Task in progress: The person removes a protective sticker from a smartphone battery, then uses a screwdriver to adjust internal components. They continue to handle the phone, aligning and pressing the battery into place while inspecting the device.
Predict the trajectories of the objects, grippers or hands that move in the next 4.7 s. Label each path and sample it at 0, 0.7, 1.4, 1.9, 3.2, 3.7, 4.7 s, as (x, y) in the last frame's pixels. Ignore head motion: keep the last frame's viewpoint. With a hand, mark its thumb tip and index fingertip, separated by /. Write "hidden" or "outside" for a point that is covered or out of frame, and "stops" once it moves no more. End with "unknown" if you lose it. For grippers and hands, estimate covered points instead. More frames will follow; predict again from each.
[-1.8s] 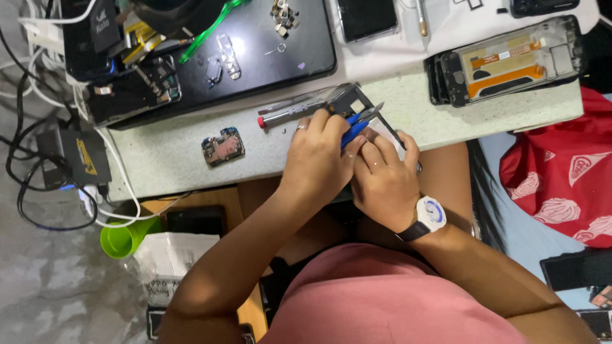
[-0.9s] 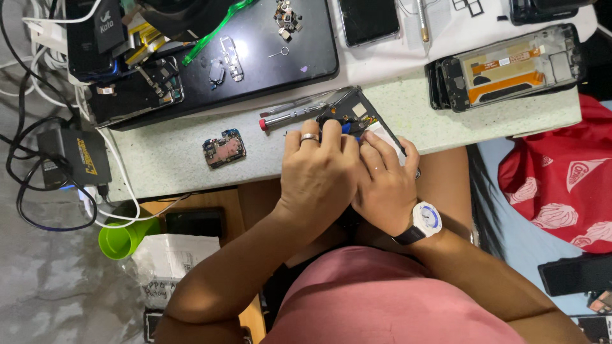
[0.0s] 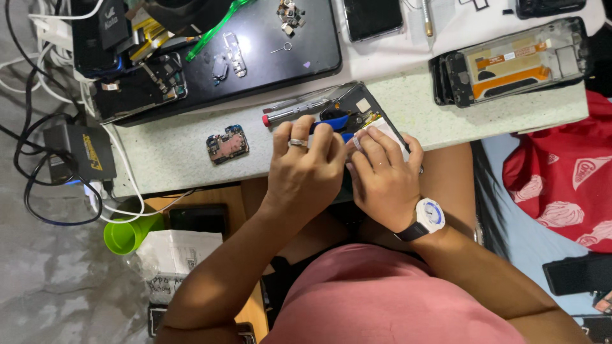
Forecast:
blue-handled cutters: (337, 127) (337, 124) (342, 124) (339, 123) (345, 137) (334, 126) (334, 123)
left hand: (343, 144)/(329, 139) (343, 142)/(335, 141) (340, 145)/(336, 145) (333, 137)/(327, 135) (351, 152)/(335, 152) (331, 144)/(326, 143) (335, 144)/(331, 142)

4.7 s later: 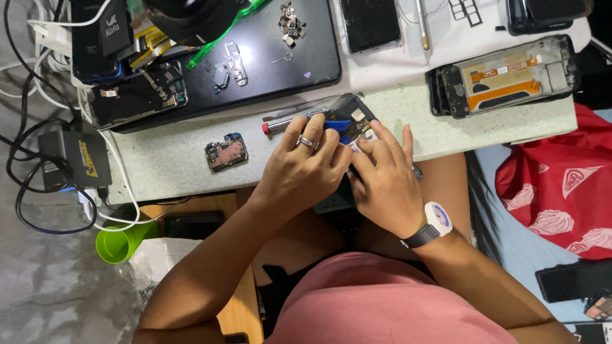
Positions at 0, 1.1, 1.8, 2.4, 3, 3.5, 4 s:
blue-handled cutters: (336, 129) (336, 129) (338, 125) (225, 130) (219, 131) (211, 141) (206, 146)
left hand: (336, 150)/(332, 148) (337, 147)/(332, 145) (339, 145)/(347, 121) (242, 148)/(238, 127) (231, 144)/(218, 126) (214, 145)/(205, 137) (307, 158)/(308, 147)
right hand: (353, 176)/(352, 153) (354, 175)/(348, 153) (355, 177)/(352, 156) (353, 175)/(348, 149) (344, 169)/(351, 136) (378, 135)/(375, 112) (378, 127)/(384, 124)

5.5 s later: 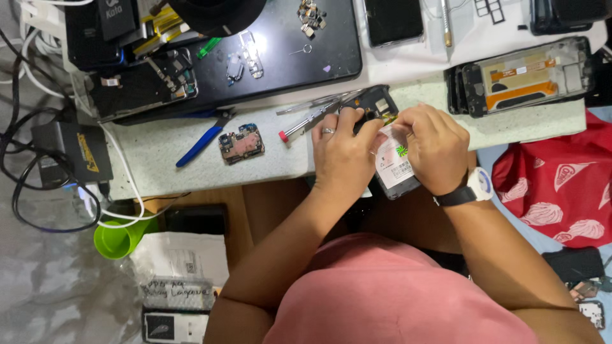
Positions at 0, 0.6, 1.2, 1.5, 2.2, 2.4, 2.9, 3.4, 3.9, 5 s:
white battery sticker: (392, 158) (400, 154) (397, 157) (403, 157) (413, 157) (414, 155) (421, 153) (415, 153) (417, 152) (424, 157)
left hand: (381, 140)/(382, 122) (390, 132)/(388, 119) (387, 129)/(389, 114) (383, 131)/(394, 110) (391, 132)/(395, 128) (389, 132)/(390, 129) (395, 135)/(400, 118) (395, 138)/(402, 126) (387, 141)/(395, 137) (399, 152)/(409, 143)
right hand: (400, 124)/(405, 120) (399, 120)/(405, 120) (398, 120)/(403, 118) (419, 152)/(433, 125) (376, 193)/(417, 132) (376, 194)/(418, 132) (378, 191)/(419, 127) (377, 185)/(418, 131) (381, 186)/(416, 133) (386, 183)/(417, 133)

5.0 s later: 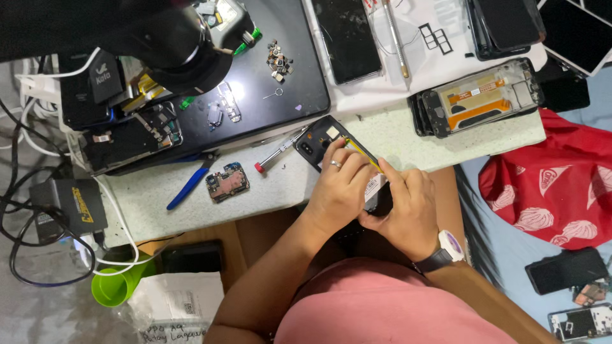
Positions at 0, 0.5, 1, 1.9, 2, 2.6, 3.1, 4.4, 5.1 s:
black smartphone with open back: (349, 165) (346, 166) (344, 167) (345, 170) (348, 171) (347, 172) (342, 170) (338, 176) (338, 176)
white battery sticker: (373, 185) (360, 192) (344, 189) (340, 185) (339, 187) (347, 193) (297, 178) (333, 216) (317, 241)
left hand: (369, 178)/(376, 169) (364, 178)/(362, 177) (355, 182)/(352, 182) (348, 185)/(351, 179) (345, 190)/(357, 168) (350, 190)/(362, 188) (307, 171)/(318, 171) (330, 220)/(297, 173) (295, 222)/(298, 221)
right hand: (364, 206)/(382, 159) (359, 209)/(380, 160) (360, 211)/(379, 160) (363, 212)/(380, 168) (366, 210)/(379, 167) (363, 212)/(381, 163) (363, 211)/(376, 163) (344, 210)/(338, 195) (375, 190)/(375, 180)

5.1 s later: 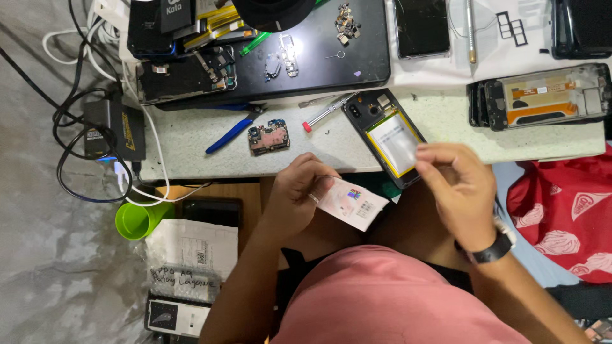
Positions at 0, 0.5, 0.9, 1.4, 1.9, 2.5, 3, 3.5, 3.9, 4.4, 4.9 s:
black smartphone with open back: (387, 138) (388, 138) (396, 138) stops
white battery sticker: (350, 203) (365, 221) (370, 212) hidden hidden hidden (378, 218) (311, 170) (159, 137) (193, 154) (196, 149)
left hand: (331, 180)/(335, 180) (372, 190)/(375, 152) (379, 189)/(383, 156) (387, 187)/(385, 157) (388, 194)/(388, 158) (388, 192)/(389, 159) (389, 193)/(391, 161) (297, 173)/(285, 130) (161, 158)/(146, 146) (201, 167)/(179, 155) (209, 161)/(193, 159)
right hand: (420, 163)/(422, 154) (397, 135)/(398, 107) (395, 119)/(400, 109) (374, 131)/(406, 117) (391, 106)/(409, 116) (388, 153)/(395, 120) (388, 143)/(400, 122) (384, 142)/(398, 126) (385, 136)/(396, 121) stops

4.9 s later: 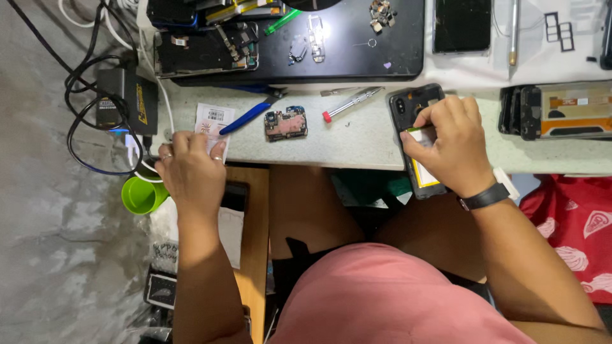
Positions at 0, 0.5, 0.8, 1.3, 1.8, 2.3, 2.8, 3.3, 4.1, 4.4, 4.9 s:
black smartphone with open back: (426, 141) (424, 146) (420, 145) (422, 147) (429, 150) (433, 150) (429, 151) (439, 155) (440, 157) (436, 152) (429, 146)
red-capped silver screwdriver: (352, 103) (355, 100) (354, 102) (370, 112) (358, 112) (344, 112) (344, 112) (344, 112) hidden hidden hidden
metal tweezers: (356, 91) (356, 91) (356, 91) (375, 102) (381, 93) (378, 91) (380, 102) (382, 103) (379, 109) (380, 104) (383, 98)
left hand: (224, 143)/(208, 139) (347, 125)/(345, 101) (348, 119)/(351, 105) (362, 130)/(365, 111) (373, 111)/(378, 101) (376, 110)/(383, 96) (370, 108)/(383, 97) (381, 106)/(379, 102) (380, 110)/(377, 100) (382, 117)/(386, 97) (374, 116)/(376, 102)
right hand: (406, 134)/(423, 125) (403, 148)/(422, 130) (404, 157)/(417, 129) (408, 157)/(420, 131) (416, 159)/(429, 134) (418, 159)/(433, 133) (416, 160)/(430, 135) (422, 164)/(437, 138) (421, 167)/(444, 140) (418, 161)/(440, 134) (411, 156)/(429, 129)

